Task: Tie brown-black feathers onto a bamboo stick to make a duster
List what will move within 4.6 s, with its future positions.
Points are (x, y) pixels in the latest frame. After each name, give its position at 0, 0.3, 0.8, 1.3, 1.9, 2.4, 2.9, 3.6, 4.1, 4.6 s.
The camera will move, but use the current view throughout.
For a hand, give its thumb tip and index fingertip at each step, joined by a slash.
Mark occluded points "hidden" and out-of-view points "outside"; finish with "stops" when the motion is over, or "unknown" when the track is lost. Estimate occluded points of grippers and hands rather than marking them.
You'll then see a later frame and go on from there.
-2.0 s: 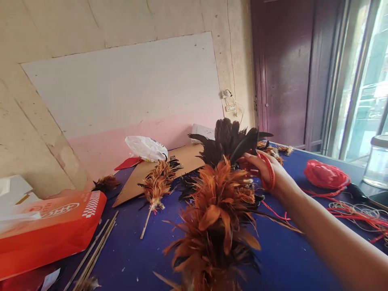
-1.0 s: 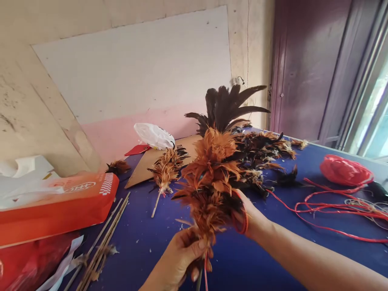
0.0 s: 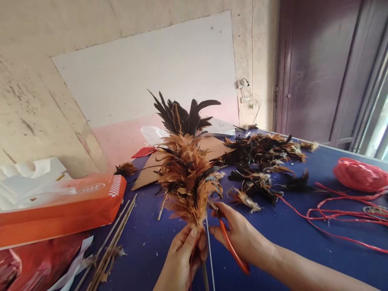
brown-black feather duster on bamboo stick: (188, 170) (197, 172) (212, 174) (220, 176) (218, 175) (236, 183) (241, 190) (186, 168) (208, 167) (215, 172)
red-handled scissors: (228, 238) (238, 219) (248, 204) (259, 185) (261, 181) (287, 163) (299, 158) (254, 200) (246, 210) (251, 193)
left hand: (200, 227)/(202, 236) (208, 230)/(208, 243) (212, 236)/(214, 247) (218, 240)/(221, 249) (215, 239)/(218, 249) (222, 248)/(225, 260) (222, 254)/(227, 267) (192, 221)/(194, 229) (207, 234)/(210, 242) (212, 238)/(216, 246)
right hand: (214, 228)/(210, 212) (222, 206)/(217, 198) (235, 193)/(227, 182) (242, 177)/(237, 170) (245, 175)/(242, 167) (266, 153)/(263, 154) (282, 151)/(279, 147) (245, 190)/(237, 181) (243, 197)/(230, 178) (249, 185)/(235, 166)

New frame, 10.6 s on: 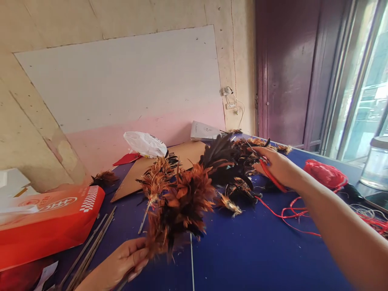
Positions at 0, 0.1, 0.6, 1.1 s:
red-handled scissors: (267, 170) (267, 168) (253, 179) (254, 179)
right hand: (253, 164)/(247, 152) (252, 165)/(247, 154) (239, 177)/(239, 175) (239, 174)/(236, 166)

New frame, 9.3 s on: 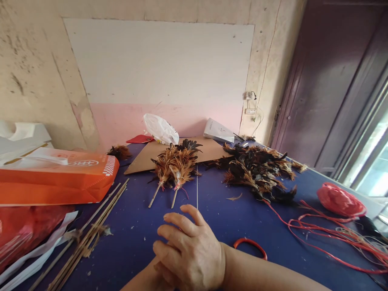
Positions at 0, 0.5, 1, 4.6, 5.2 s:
bundle of brown feathers: hidden hidden hidden (167, 185) (204, 184)
white and black cloth strip: hidden hidden hidden (182, 249) (214, 218)
left hand: (192, 231)/(192, 223) (190, 215)/(197, 220) (212, 254)/(213, 221) (159, 193)/(159, 195) (211, 195)/(212, 197)
right hand: (160, 267)/(159, 247) (173, 205)/(168, 186) (219, 165)/(204, 167) (218, 215)/(213, 205) (218, 209)/(218, 197)

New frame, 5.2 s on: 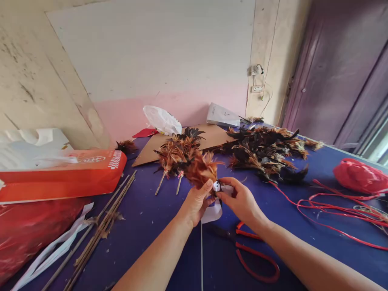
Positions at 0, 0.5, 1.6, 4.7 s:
bundle of brown feathers: (202, 170) (190, 172) (183, 168) (199, 184)
white and black cloth strip: (215, 202) (206, 200) (203, 193) (214, 240)
left hand: (210, 180)/(213, 182) (200, 178)/(203, 179) (196, 178)/(194, 178) (213, 223)/(209, 222)
right hand: (218, 193)/(219, 182) (216, 197)/(216, 195) (223, 193)/(223, 195) (223, 205)/(222, 203)

